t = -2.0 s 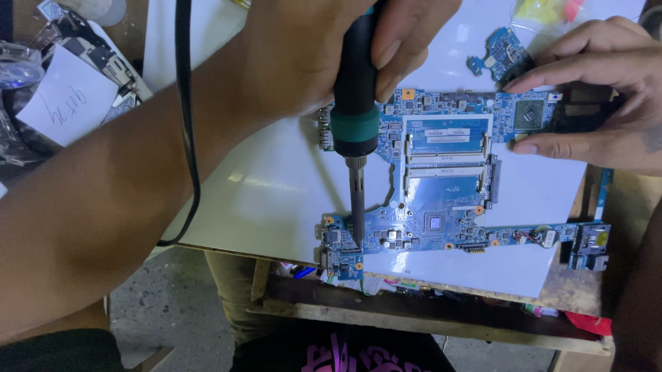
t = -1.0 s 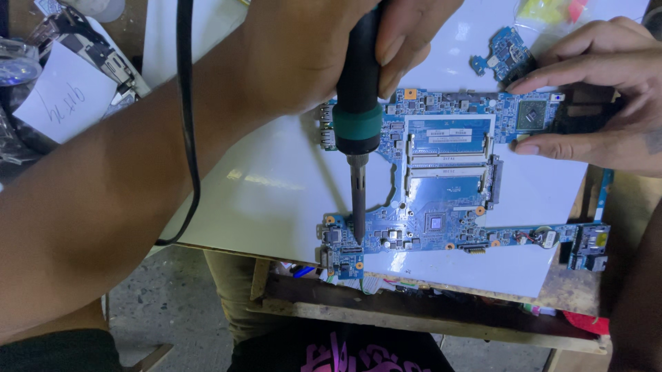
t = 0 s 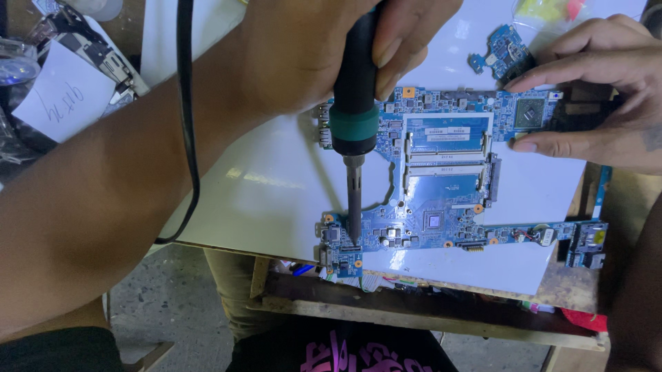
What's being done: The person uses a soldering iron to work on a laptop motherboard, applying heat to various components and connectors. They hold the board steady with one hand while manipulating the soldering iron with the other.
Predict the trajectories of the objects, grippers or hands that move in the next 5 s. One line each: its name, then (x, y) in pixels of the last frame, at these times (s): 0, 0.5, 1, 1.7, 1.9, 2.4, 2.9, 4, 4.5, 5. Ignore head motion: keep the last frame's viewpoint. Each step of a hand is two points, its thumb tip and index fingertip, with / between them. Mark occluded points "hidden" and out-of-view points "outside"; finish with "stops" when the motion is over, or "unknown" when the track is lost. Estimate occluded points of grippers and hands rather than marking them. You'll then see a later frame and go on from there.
teal and black soldering iron: (354, 114) (356, 114) (361, 105) (364, 107) (351, 83) outside outside outside outside outside
blue laptop motherboard: (459, 185) (459, 185) (463, 182) (464, 181) (461, 179) (457, 179) (442, 178) (431, 168) (431, 168) (438, 170)
left hand: outside/(364, 61) outside/(362, 63) outside/(359, 56) outside/(361, 53) outside/(348, 33) outside outside outside outside outside
right hand: (525, 145)/(521, 90) (521, 145)/(516, 91) (527, 149)/(520, 90) (527, 145)/(518, 87) (526, 144)/(516, 88) (521, 149)/(512, 87) (508, 154)/(507, 89) outside outside/(643, 70) (518, 168)/(533, 81)

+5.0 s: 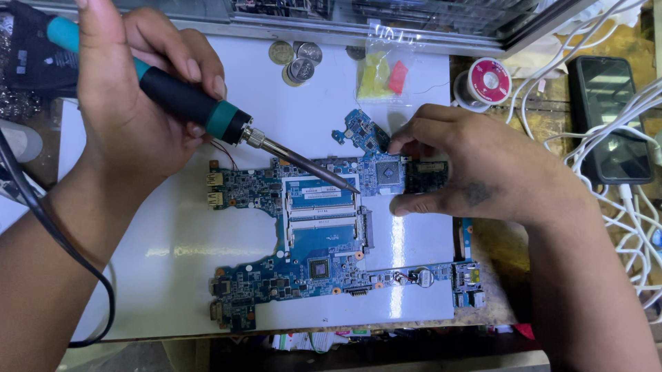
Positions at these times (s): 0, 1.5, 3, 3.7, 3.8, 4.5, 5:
teal and black soldering iron: (210, 114) (187, 101) (195, 113) (230, 207) (230, 207) (229, 204) (234, 217)
blue laptop motherboard: (340, 230) (334, 228) (336, 245) stops
small blue circuit board: (362, 132) (362, 132) (377, 134) (370, 141) (373, 139) (368, 141) (367, 140)
left hand: (76, 12)/(172, 95) (43, 16)/(147, 88) (50, 37)/(151, 101) (86, 142)/(184, 186) (91, 142)/(183, 187) (102, 124)/(184, 182) (113, 132)/(191, 198)
right hand: (401, 217)/(393, 147) (397, 214)/(391, 160) (392, 134)/(392, 123) (385, 137)/(391, 128) (389, 134)/(397, 125) (383, 134)/(397, 131) (382, 133)/(394, 127)

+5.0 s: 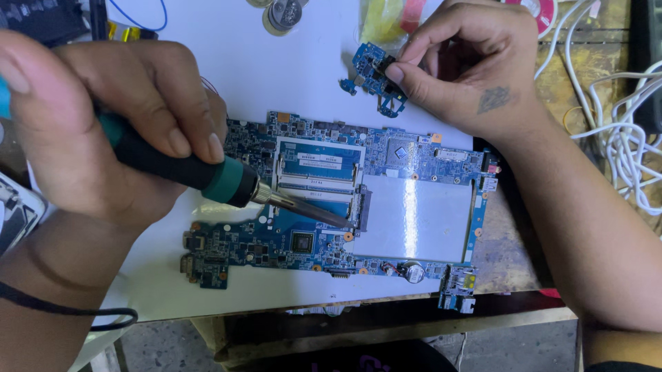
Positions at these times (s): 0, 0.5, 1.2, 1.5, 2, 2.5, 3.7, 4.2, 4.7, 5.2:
teal and black soldering iron: (210, 175) (217, 178) (220, 176) (217, 177) (219, 178) (216, 175) (218, 167) stops
left hand: (13, 70)/(164, 151) (32, 81)/(173, 157) (37, 81)/(183, 145) (29, 83)/(174, 147) (35, 85)/(176, 156) (33, 84)/(180, 137) (47, 53)/(182, 132) (30, 41)/(175, 131) stops

